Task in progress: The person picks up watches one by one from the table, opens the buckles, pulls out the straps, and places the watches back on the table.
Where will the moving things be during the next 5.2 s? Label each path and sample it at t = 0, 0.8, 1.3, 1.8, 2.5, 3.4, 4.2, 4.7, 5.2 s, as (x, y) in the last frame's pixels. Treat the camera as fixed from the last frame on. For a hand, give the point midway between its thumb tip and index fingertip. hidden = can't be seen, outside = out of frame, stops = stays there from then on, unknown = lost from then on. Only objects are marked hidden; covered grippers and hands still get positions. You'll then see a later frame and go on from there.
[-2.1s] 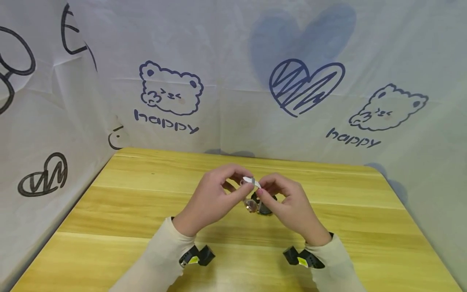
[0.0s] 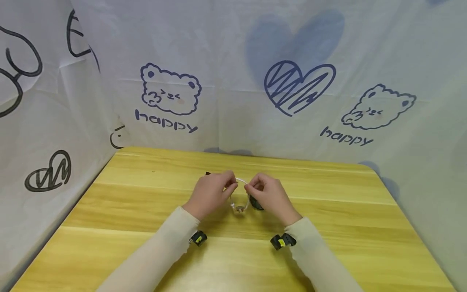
chunky black sports watch: (256, 203) (256, 203) (256, 203) (256, 203) (264, 197) (263, 198) (262, 188) (252, 180) (247, 181)
left hand: (235, 184) (233, 180) (233, 169) (240, 180) (254, 193) (255, 195) (249, 176) (240, 170) (238, 173)
right hand: (245, 186) (242, 181) (266, 176) (269, 185) (268, 193) (266, 200) (264, 191) (257, 186) (260, 174)

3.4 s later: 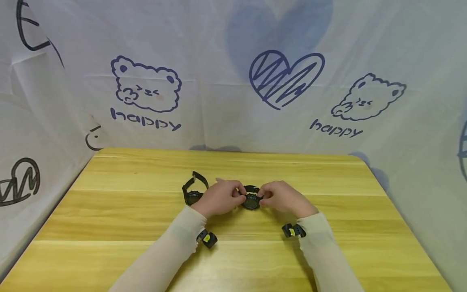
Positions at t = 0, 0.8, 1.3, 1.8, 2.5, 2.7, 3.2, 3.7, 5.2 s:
chunky black sports watch: (251, 200) (249, 190) (237, 183) (232, 185) (230, 188) (228, 192) stops
left hand: (244, 195) (237, 175) (227, 170) (224, 174) (226, 179) (224, 185) stops
right hand: (256, 198) (253, 190) (245, 186) (247, 174) (235, 178) (231, 183) (229, 184) (232, 179) (231, 183)

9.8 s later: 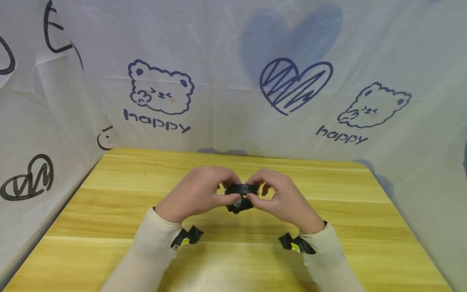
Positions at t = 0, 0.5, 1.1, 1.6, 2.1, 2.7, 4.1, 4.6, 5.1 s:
right hand: (244, 189) (246, 190) (244, 187) (246, 182) (248, 184) (254, 179) (243, 190) stops

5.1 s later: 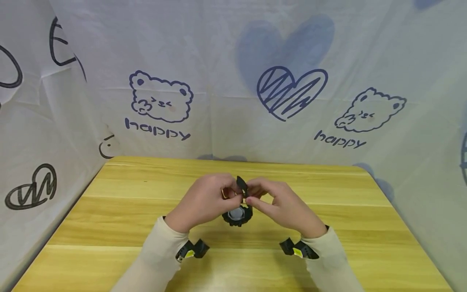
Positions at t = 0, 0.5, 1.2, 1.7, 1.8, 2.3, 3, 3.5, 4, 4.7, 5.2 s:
chunky black sports watch: (238, 210) (241, 209) (242, 202) (246, 203) (246, 204) (244, 206) (243, 208) (244, 209) (246, 208) (243, 208) (242, 214)
left hand: (236, 195) (243, 195) (241, 186) (244, 188) (245, 185) (247, 188) (245, 188) (242, 186) (241, 185) (243, 190) (241, 192)

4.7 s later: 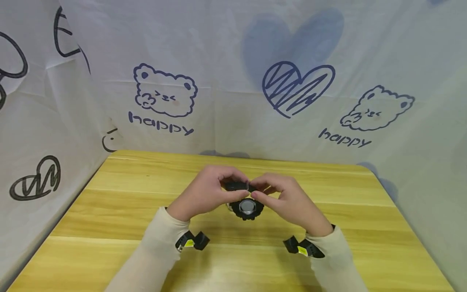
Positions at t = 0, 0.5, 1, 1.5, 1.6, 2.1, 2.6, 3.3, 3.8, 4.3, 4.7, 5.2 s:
chunky black sports watch: (247, 204) (245, 210) (246, 213) (246, 208) (245, 208) (245, 210) (245, 210) (248, 214) (248, 214) (249, 212) (249, 210) (248, 208)

